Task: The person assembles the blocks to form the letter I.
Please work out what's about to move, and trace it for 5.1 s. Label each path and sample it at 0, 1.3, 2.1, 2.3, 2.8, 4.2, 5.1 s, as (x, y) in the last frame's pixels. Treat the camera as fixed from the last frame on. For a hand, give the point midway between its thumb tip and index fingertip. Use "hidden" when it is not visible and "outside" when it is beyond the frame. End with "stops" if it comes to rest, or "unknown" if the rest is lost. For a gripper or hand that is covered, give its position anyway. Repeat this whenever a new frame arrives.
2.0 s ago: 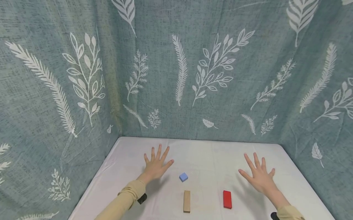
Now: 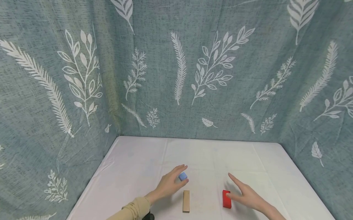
red rectangular block: (227, 199) (227, 199) (227, 199) (227, 199) (227, 199) (221, 195) (219, 190)
long natural wood block: (186, 201) (186, 201) (186, 201) (186, 201) (186, 200) (191, 184) (192, 182)
left hand: (180, 170) (179, 196) (180, 198) (180, 197) (180, 196) (183, 181) (184, 178)
right hand: (218, 180) (216, 196) (217, 196) (217, 196) (217, 196) (213, 191) (210, 187)

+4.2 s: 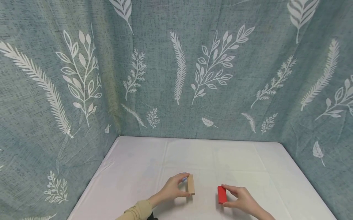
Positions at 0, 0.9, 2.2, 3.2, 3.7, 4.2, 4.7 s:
red rectangular block: (222, 195) (219, 190) (213, 201) (210, 208) stops
right hand: (213, 191) (210, 187) (204, 198) (202, 205) stops

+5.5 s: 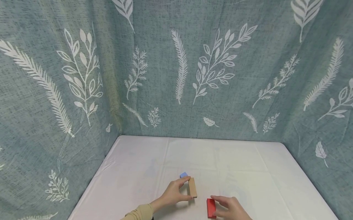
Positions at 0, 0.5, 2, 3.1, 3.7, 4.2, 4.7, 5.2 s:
long natural wood block: (192, 188) (192, 188) (203, 174) (210, 179) (210, 185) (210, 188) stops
left hand: (185, 184) (184, 185) (194, 171) (201, 177) (202, 182) (202, 185) stops

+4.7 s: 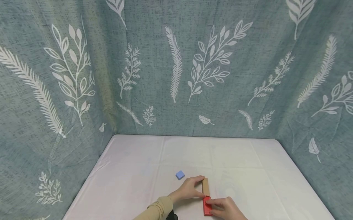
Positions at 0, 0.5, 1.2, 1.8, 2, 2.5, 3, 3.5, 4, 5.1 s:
left hand: (198, 184) (197, 185) (197, 185) (197, 185) (197, 185) (197, 185) (197, 185) (197, 185) (197, 184) (178, 159)
right hand: (199, 204) (199, 204) (199, 204) (199, 205) (199, 205) (199, 205) (198, 194) stops

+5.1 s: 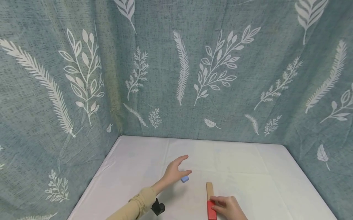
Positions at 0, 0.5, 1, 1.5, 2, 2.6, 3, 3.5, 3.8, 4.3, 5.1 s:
small blue block: (185, 178) (185, 178) (185, 178) (185, 178) (184, 178) (184, 178) (184, 180) (182, 176) (182, 168) (189, 160) (202, 158)
left hand: (183, 161) (177, 170) (177, 176) (177, 176) (177, 177) (177, 177) (177, 178) (174, 174) (174, 166) (181, 159) (194, 156)

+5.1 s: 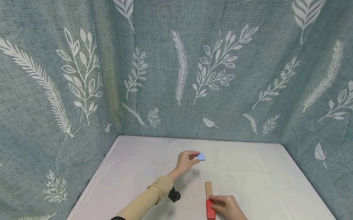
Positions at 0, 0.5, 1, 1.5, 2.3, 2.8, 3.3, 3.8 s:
small blue block: (201, 157) (205, 160) (206, 164) (206, 167) (208, 174) stops
left hand: (193, 155) (196, 158) (197, 161) (198, 165) (198, 171) stops

